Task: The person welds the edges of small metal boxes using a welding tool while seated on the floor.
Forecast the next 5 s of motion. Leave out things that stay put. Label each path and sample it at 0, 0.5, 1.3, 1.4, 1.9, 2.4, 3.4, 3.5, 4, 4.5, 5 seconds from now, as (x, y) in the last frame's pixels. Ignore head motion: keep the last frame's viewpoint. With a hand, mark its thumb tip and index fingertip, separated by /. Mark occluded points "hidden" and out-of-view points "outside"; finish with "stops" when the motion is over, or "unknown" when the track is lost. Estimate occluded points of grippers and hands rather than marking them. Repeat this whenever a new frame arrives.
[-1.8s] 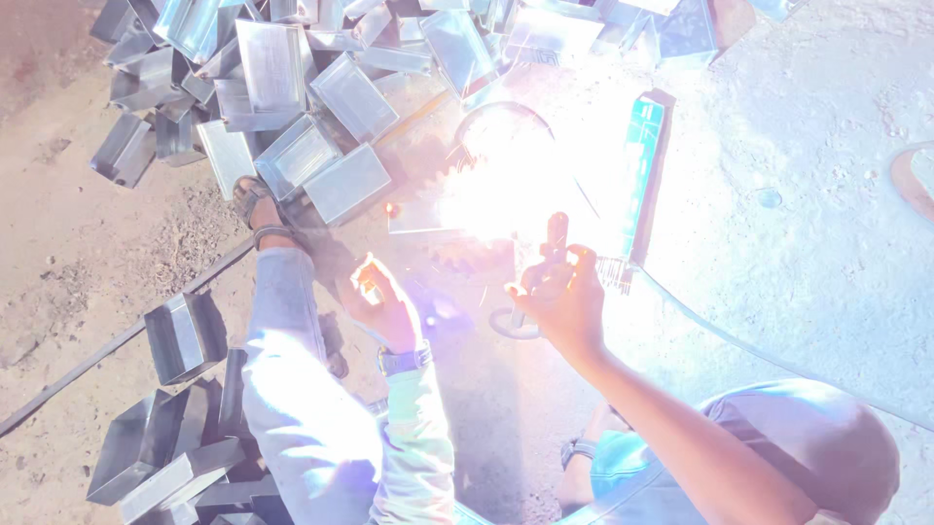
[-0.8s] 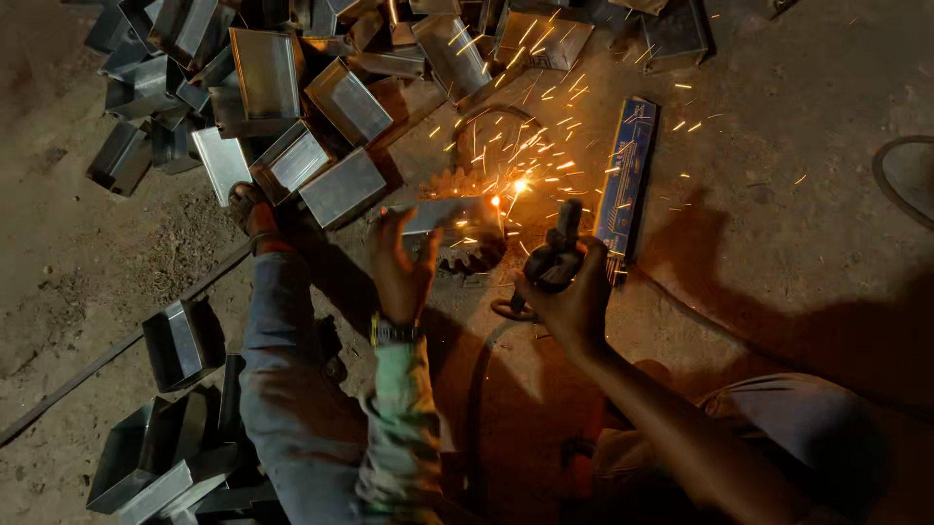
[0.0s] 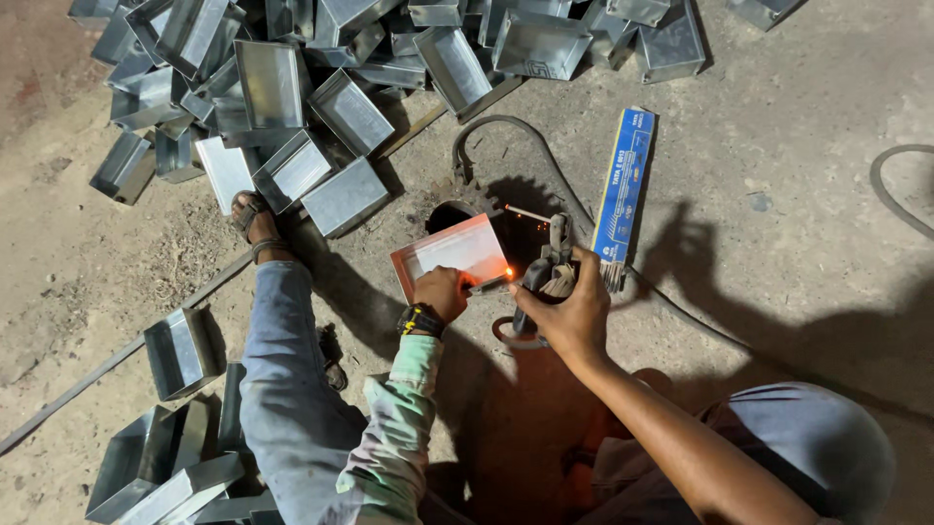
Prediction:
small sheet-metal box: (450, 258) (443, 232) (439, 216) (439, 216) (439, 216) (441, 217) (451, 235) (450, 234) (450, 234) (450, 234) (457, 233)
left hand: (466, 288)/(471, 282) (438, 221)/(433, 217) (378, 280)/(362, 282) (376, 279)/(359, 282) (386, 279)/(372, 278) (419, 219)/(405, 221) (404, 230)/(401, 223) (388, 243)/(386, 239) (362, 263)/(360, 255) (376, 262)/(374, 254) (462, 251)/(447, 207)
right hand: (513, 287)/(568, 251) (511, 292)/(561, 251) (510, 297)/(551, 254) (510, 299)/(552, 254) (512, 299)/(550, 253) (527, 282)/(584, 251) (513, 298)/(569, 262) (510, 299)/(565, 265) (508, 300)/(557, 271) (506, 299)/(559, 266) (529, 274)/(588, 246)

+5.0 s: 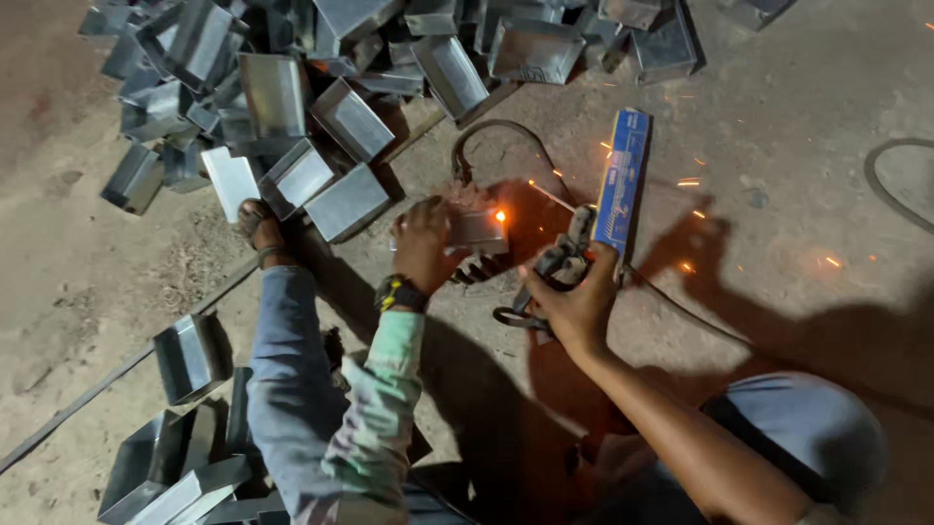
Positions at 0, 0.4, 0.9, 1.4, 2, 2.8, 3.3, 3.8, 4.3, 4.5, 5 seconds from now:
welding electrode holder with rod: (563, 260) (571, 254) (575, 248) (566, 271) (568, 261) (539, 278) (537, 274) (538, 276) (549, 260) (555, 241) (551, 247)
small sheet-metal box: (455, 232) (456, 238) outside hidden hidden hidden hidden hidden hidden hidden hidden
small sheet-metal box: hidden hidden hidden hidden (125, 495) (449, 218) stops
left hand: (460, 250)/(445, 206) (433, 251)/(434, 241) (191, 146)/(134, 113) (332, 508)/(322, 521) (143, 439)/(140, 458) (411, 212)/(417, 217) (378, 294)/(373, 292) (381, 296)/(375, 296) (401, 273)/(396, 272) (419, 224)/(413, 226) (447, 202)/(443, 198)
right hand: (525, 270)/(581, 241) (535, 259)/(595, 238) (536, 252)/(599, 232) (542, 267)/(600, 239) (544, 271)/(598, 240) (506, 295)/(552, 258) (507, 294)/(554, 254) (506, 295)/(547, 258) (518, 271)/(564, 242) (523, 252)/(568, 222) (522, 263)/(569, 229)

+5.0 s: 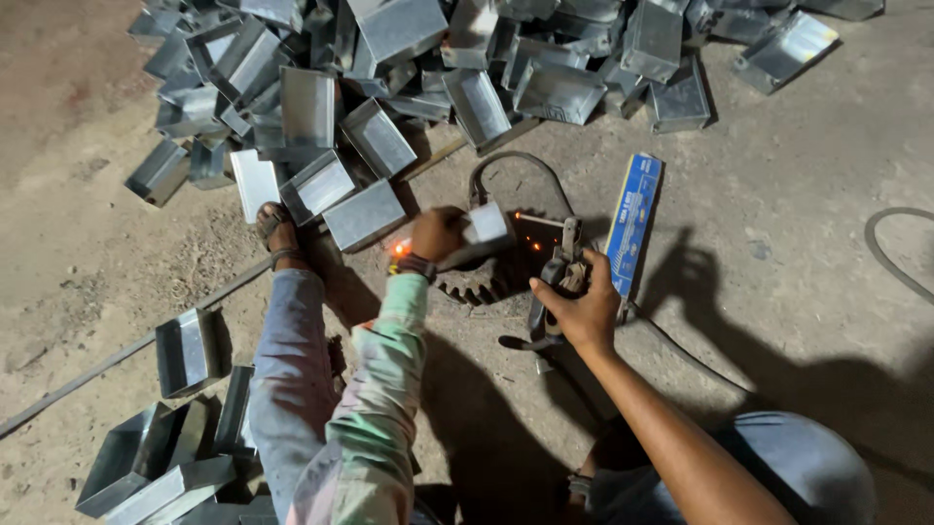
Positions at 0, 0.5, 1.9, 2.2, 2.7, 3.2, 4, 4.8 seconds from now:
welding electrode holder with rod: (563, 270) (554, 274) (548, 273) (567, 264) (559, 268) (552, 270) (541, 280) (540, 280)
left hand: (464, 220)/(461, 216) (409, 240)/(405, 226) (400, 283)/(399, 278) (462, 257)/(441, 225) (469, 275)/(468, 274) (434, 230)/(430, 227) (390, 298)/(377, 298) (403, 296)/(390, 296)
right hand: (534, 282)/(582, 254) (524, 287)/(573, 256) (518, 286)/(561, 256) (536, 271)/(584, 249) (529, 277)/(573, 253) (522, 283)/(568, 251) (515, 296)/(555, 259) (515, 297)/(552, 261)

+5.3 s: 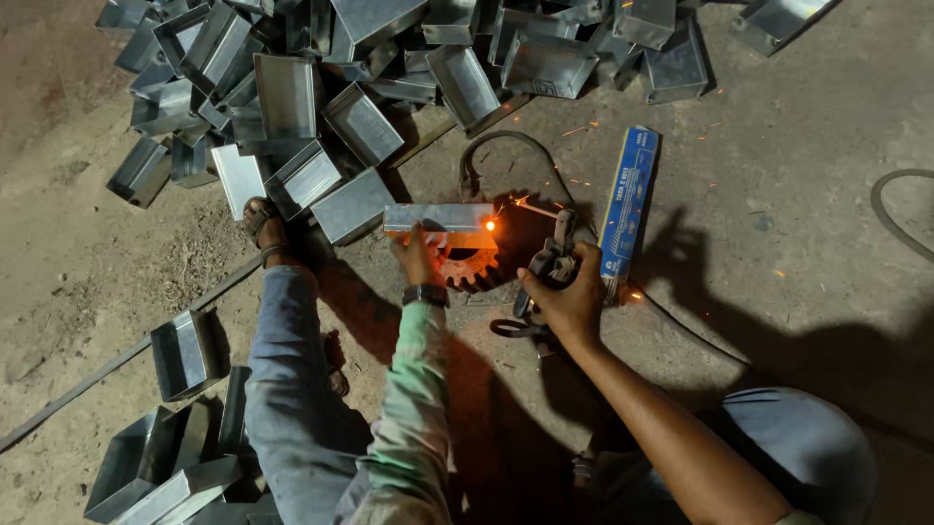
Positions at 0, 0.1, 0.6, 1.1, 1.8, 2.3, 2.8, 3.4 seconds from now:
welding electrode holder with rod: (552, 262) (551, 262) (545, 268) (540, 270) (538, 269) (544, 268) (582, 253) (577, 254)
small sheet-metal box: (439, 225) (438, 223) (459, 235) (450, 236) (450, 236) (450, 236) (455, 235) (420, 233)
left hand: (420, 229)/(407, 228) (421, 216)/(407, 211) (462, 214)/(461, 209) (396, 272)/(394, 262) (393, 275)/(392, 266) (407, 271)/(405, 264) (466, 255)/(464, 207) (401, 215)/(402, 197)
right hand: (522, 271)/(569, 245) (521, 272)/(568, 246) (514, 279)/(565, 249) (510, 282)/(555, 252) (507, 283)/(553, 253) (511, 279)/(554, 253) (549, 250)/(591, 233) (554, 243)/(599, 235)

